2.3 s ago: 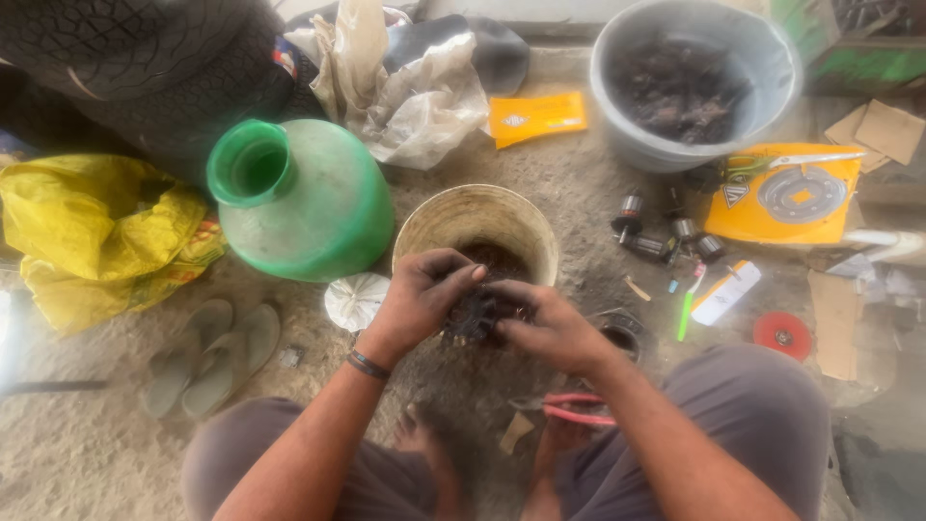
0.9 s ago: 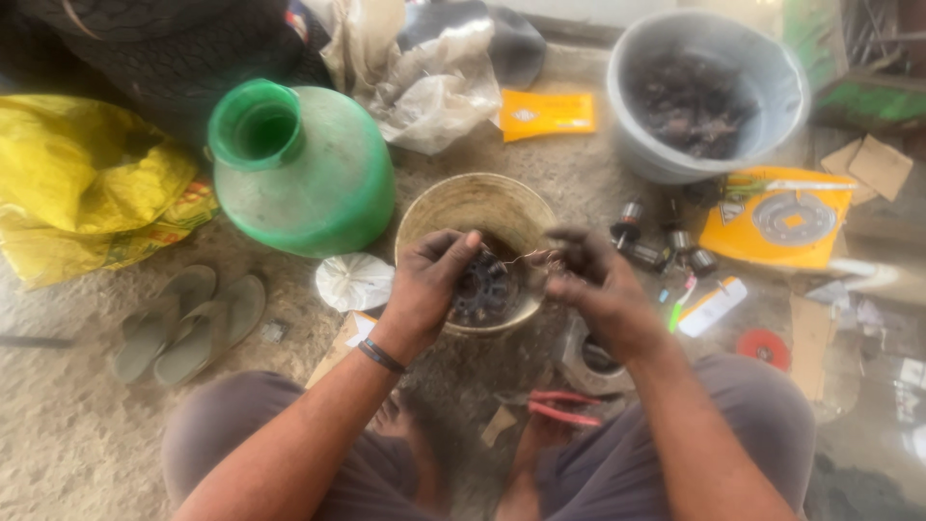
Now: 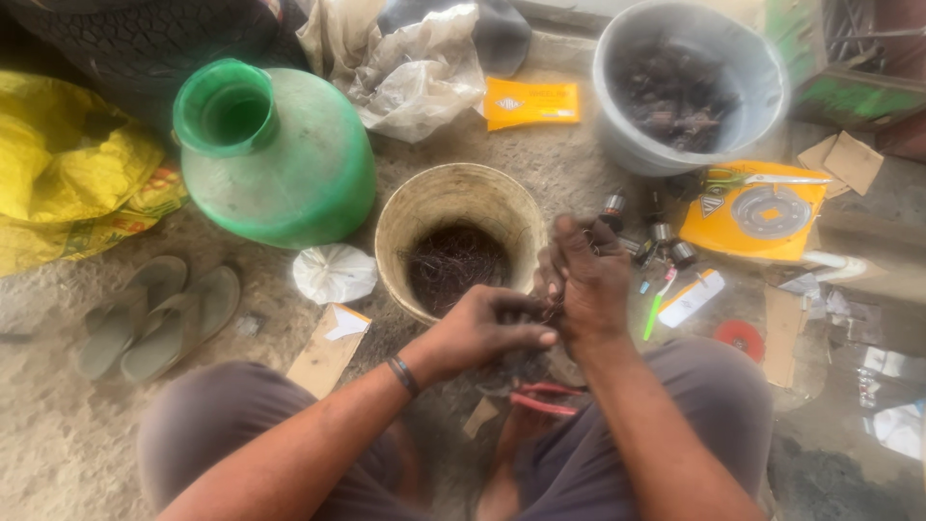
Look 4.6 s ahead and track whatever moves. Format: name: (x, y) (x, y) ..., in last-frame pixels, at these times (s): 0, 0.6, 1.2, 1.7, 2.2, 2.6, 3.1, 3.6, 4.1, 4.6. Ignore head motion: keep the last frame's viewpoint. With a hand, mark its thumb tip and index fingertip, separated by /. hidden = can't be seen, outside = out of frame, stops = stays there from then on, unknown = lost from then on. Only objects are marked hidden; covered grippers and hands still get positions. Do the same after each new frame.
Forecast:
dark round motor stator: (509, 362) (482, 322) (484, 324) (469, 301) (461, 287) (464, 286) (462, 280) (466, 293) (469, 291) (469, 304)
bundle of copper wire: (553, 304) (512, 282) hidden hidden hidden (545, 283) (578, 295) (537, 305) hidden hidden
left hand: (549, 338)/(546, 310) (498, 280)/(507, 281) (486, 282)/(494, 282) (480, 254)/(479, 273) (453, 233)/(467, 250) (463, 237)/(463, 257) (459, 228)/(462, 249) (468, 239)/(472, 256) (476, 246)/(479, 252) (487, 269)/(484, 272)
right hand: (568, 223)/(561, 235) (517, 275)/(495, 266) (492, 268)/(487, 269) (530, 241)/(532, 280) (514, 292)/(504, 292) (544, 268)/(535, 272) (590, 245)/(577, 265) (507, 314)/(495, 282) (521, 272)/(516, 277) (537, 259)/(535, 266)

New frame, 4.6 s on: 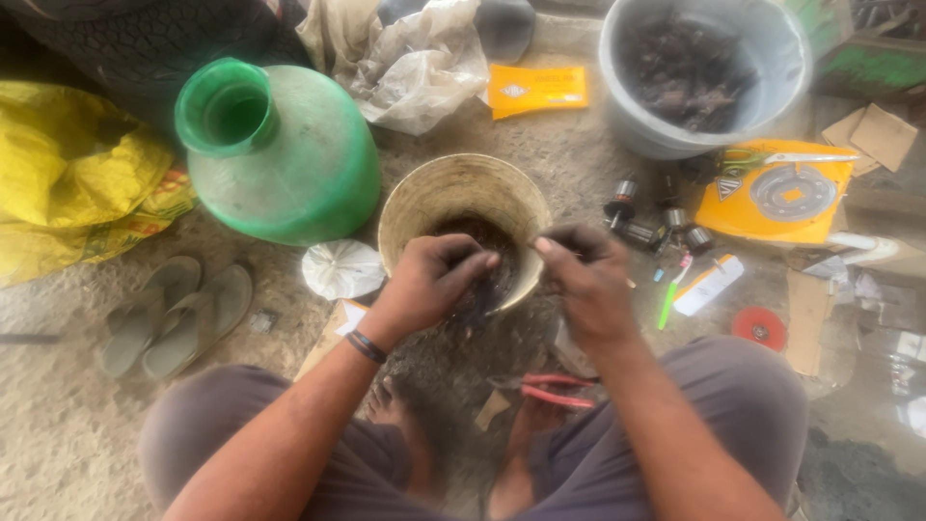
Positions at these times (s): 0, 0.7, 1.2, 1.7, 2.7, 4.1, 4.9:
dark round motor stator: (472, 295) (464, 294) (445, 288) (416, 307) (413, 255) (473, 292) (445, 264)
bundle of copper wire: hidden (588, 272) (613, 268) (642, 260) hidden hidden (574, 295)
left hand: (489, 260)/(487, 262) (470, 242)/(479, 254) (453, 235)/(461, 248) (450, 273)/(447, 276) (413, 202)/(415, 218) (490, 243)/(486, 267) (436, 199)/(442, 227)
right hand: (540, 248)/(538, 254) (579, 227)/(578, 228) (615, 212)/(617, 210) (655, 207)/(654, 207) (581, 224)/(567, 211) (515, 272)/(512, 270) (553, 253)/(557, 256)

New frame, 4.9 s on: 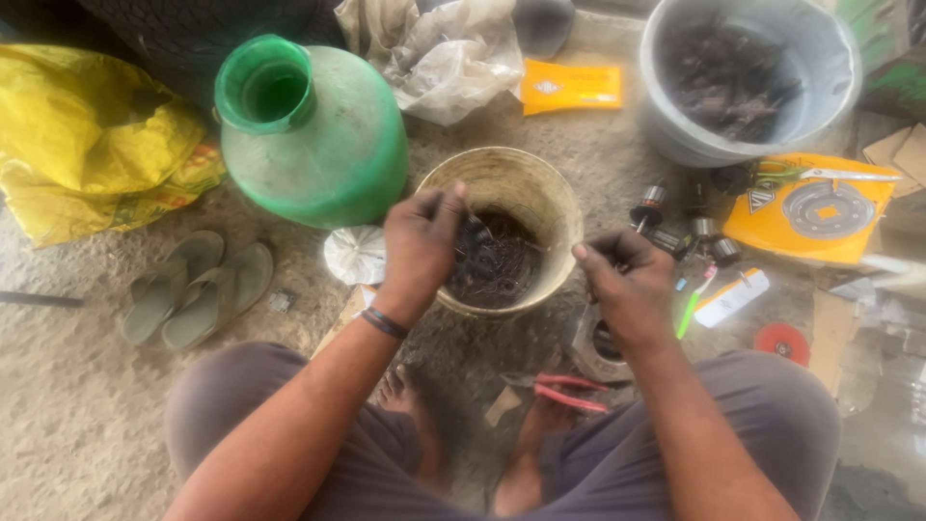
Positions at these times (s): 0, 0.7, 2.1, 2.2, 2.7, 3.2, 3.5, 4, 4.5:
dark round motor stator: (466, 253) (452, 255) (469, 253) (481, 280) (474, 271) (478, 275) (485, 276) (480, 274) (471, 269)
bundle of copper wire: (596, 292) (644, 271) (572, 273) (571, 264) (611, 284) hidden hidden hidden hidden
left hand: (462, 187)/(465, 216) (455, 197)/(451, 221) (468, 186)/(474, 214) (507, 226)/(504, 247) (483, 214)/(472, 234) (492, 222)/(486, 246) (495, 213)/(491, 238) (494, 214)/(497, 238) (484, 215)/(467, 227)
right hand: (577, 249)/(581, 252) (649, 217)/(651, 216) (565, 242)/(555, 245) (571, 235)/(560, 236) (622, 220)/(611, 225) (576, 239)/(578, 251) (518, 286)/(511, 283) (562, 245)/(558, 247) (584, 250)/(583, 255)

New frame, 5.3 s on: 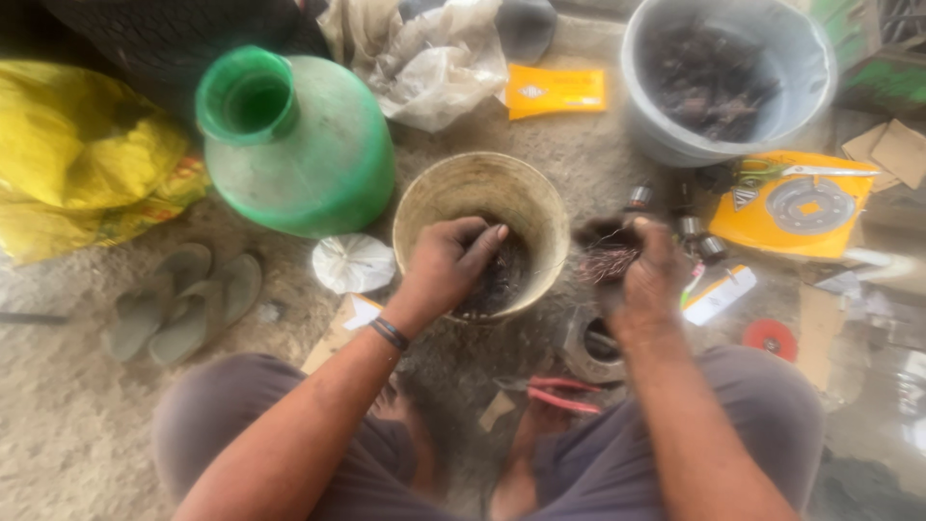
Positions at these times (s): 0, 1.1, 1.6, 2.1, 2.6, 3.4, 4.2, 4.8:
dark round motor stator: (483, 285) (507, 312) (497, 300) (484, 279) (493, 287) (488, 280) (455, 251) (475, 297)
bundle of copper wire: (608, 262) hidden hidden (561, 280) (549, 298) hidden (618, 274) (635, 261)
left hand: (500, 232)/(490, 250) (527, 269)/(530, 270) (513, 244)/(510, 264) (495, 223)/(489, 242) (510, 242)/(503, 258) (503, 231)/(499, 243) (444, 184)/(453, 211) (499, 264)/(480, 273)
right hand: (637, 226)/(629, 235) (525, 246)/(513, 246) (596, 223)/(588, 277) (535, 299)/(541, 275) (522, 283)/(515, 281) (547, 259)/(541, 262) (616, 233)/(612, 230) (648, 224)/(645, 215)

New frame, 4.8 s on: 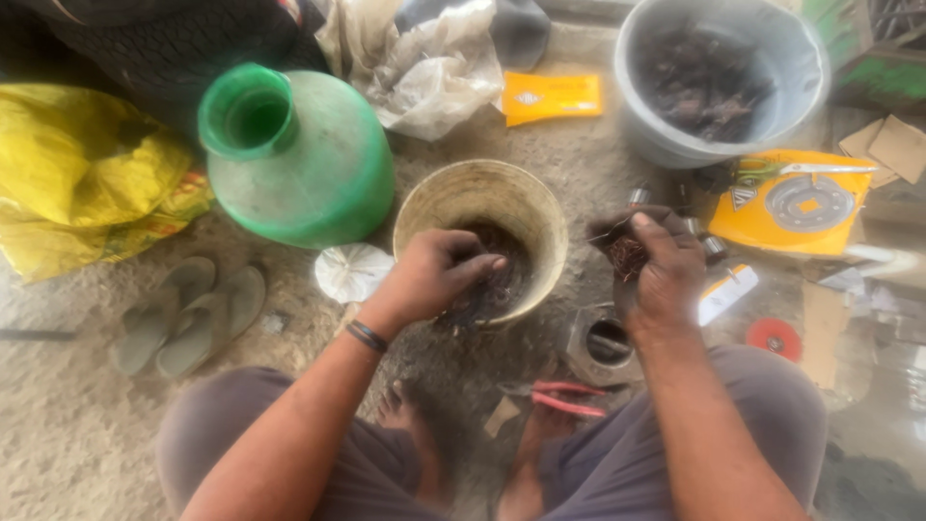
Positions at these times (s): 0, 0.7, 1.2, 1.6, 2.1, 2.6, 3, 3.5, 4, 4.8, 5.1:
dark round motor stator: (469, 298) (467, 279) (474, 289) (455, 267) (447, 260) (460, 277) (479, 296) (443, 268) (465, 272) (474, 284) (463, 274)
bundle of copper wire: (625, 256) hidden hidden (559, 276) (573, 283) (581, 270) (567, 269) (574, 257) hidden hidden (544, 283)
left hand: (491, 264)/(473, 274) (478, 228)/(466, 241) (491, 243)/(489, 253) (458, 203)/(458, 222) (447, 197)/(447, 224) (474, 223)/(465, 233) (498, 255)/(492, 262) (451, 211)/(441, 227) (464, 215)/(462, 230) (484, 238)/(475, 249) (458, 214)/(459, 231)
right hand: (636, 218)/(633, 210) (513, 298)/(521, 292) (513, 262)/(506, 259) (547, 249)/(537, 250) (580, 256)/(571, 264) (596, 240)/(588, 243) (575, 233)/(572, 243) (579, 256)/(557, 216) (527, 295)/(495, 246) (521, 259)/(515, 263) (529, 258)/(526, 262)

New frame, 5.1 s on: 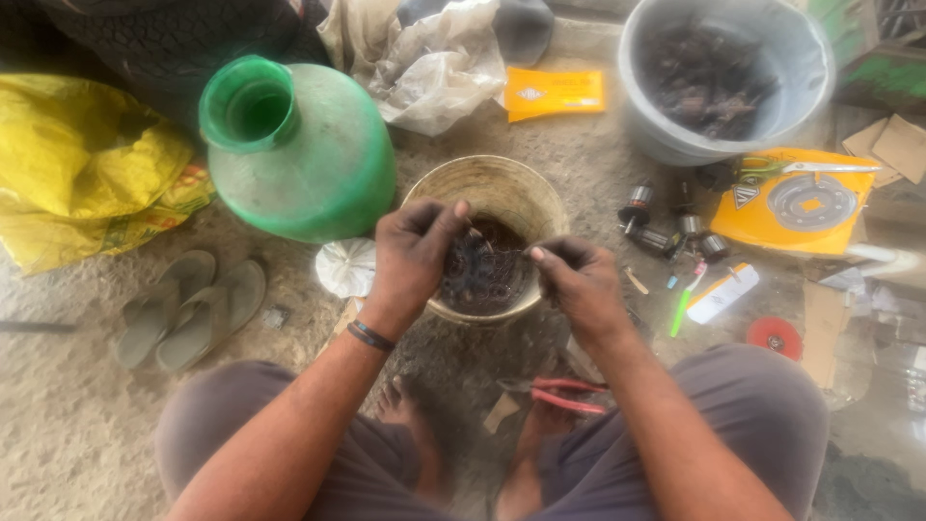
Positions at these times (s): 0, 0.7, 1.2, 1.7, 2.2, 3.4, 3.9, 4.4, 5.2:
dark round motor stator: (467, 269) (453, 269) (477, 295) (494, 303) (484, 294) (469, 273) (453, 264) (448, 259) (459, 271)
bundle of copper wire: (548, 279) (574, 270) (600, 251) (567, 269) (535, 286) hidden (564, 291) (592, 281) (606, 266)
left hand: (463, 210)/(464, 227) (464, 218)/(447, 234) (495, 249)/(482, 264) (524, 267)/(511, 281) (499, 247)/(496, 253) (473, 208)/(464, 236) (458, 202)/(466, 227) (446, 190)/(455, 218) (475, 213)/(464, 221)
right hand: (533, 255)/(530, 259) (568, 238)/(560, 244) (621, 220)/(614, 224) (583, 210)/(599, 244) (511, 301)/(499, 278) (532, 269)/(533, 276) (553, 260)/(552, 264) (579, 246)/(581, 251) (604, 230)/(610, 230)

